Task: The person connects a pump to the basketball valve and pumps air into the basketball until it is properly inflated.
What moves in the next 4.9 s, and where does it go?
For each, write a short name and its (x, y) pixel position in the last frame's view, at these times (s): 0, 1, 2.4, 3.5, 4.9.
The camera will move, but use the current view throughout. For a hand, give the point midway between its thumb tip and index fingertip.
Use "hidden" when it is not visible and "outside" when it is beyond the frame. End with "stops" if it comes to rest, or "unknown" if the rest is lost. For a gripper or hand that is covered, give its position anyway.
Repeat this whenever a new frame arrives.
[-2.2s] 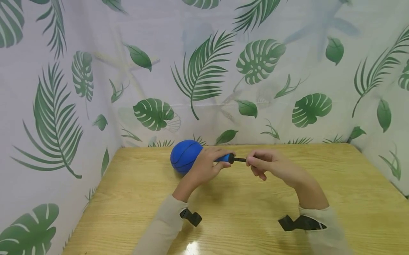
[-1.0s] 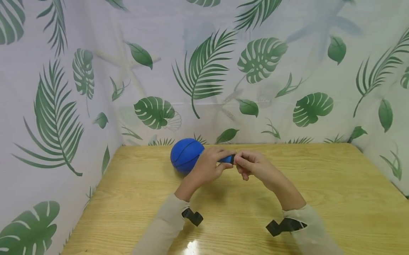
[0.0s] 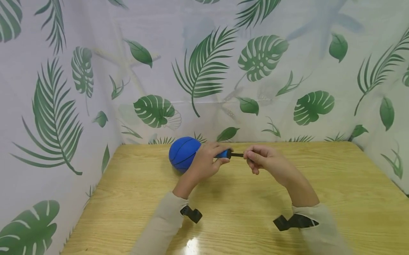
right hand: (249, 154) (259, 153) (253, 158) (240, 156) (249, 155)

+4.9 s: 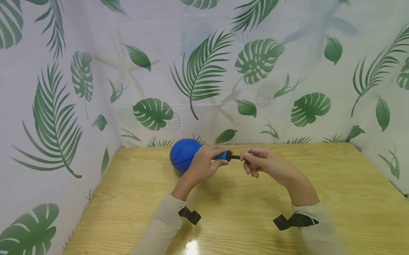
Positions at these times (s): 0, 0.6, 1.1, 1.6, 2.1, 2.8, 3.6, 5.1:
right hand: (247, 157) (248, 153) (241, 156) (254, 154) (238, 157) (248, 157) (268, 157) (244, 159)

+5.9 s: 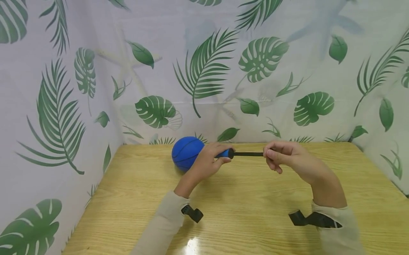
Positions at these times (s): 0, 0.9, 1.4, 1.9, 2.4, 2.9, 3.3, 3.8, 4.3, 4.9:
right hand: (267, 154) (250, 158) (257, 155) (246, 157) (256, 153) (244, 157) (263, 155) (241, 156) (264, 152) (241, 156)

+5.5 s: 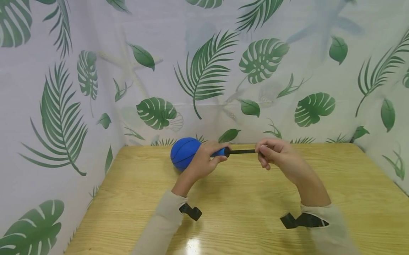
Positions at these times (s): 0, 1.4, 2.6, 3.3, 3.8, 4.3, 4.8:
blue and black hand pump: (222, 152) (228, 155) (228, 156) (224, 151) (229, 155) (225, 152) (230, 156)
right hand: (259, 149) (243, 151) (241, 150) (260, 143) (241, 151) (261, 143) (247, 151)

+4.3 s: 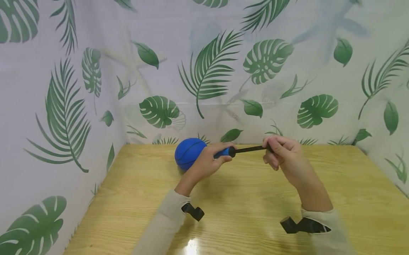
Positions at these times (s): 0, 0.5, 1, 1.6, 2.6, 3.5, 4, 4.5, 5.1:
right hand: (265, 144) (250, 151) (247, 152) (258, 147) (263, 144) (262, 143) (247, 149) (252, 145) (250, 146)

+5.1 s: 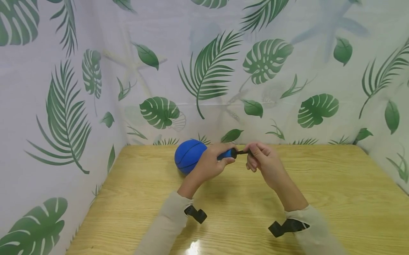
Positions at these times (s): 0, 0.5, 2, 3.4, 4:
right hand: (251, 146) (247, 149) (265, 143) (255, 144) (254, 147)

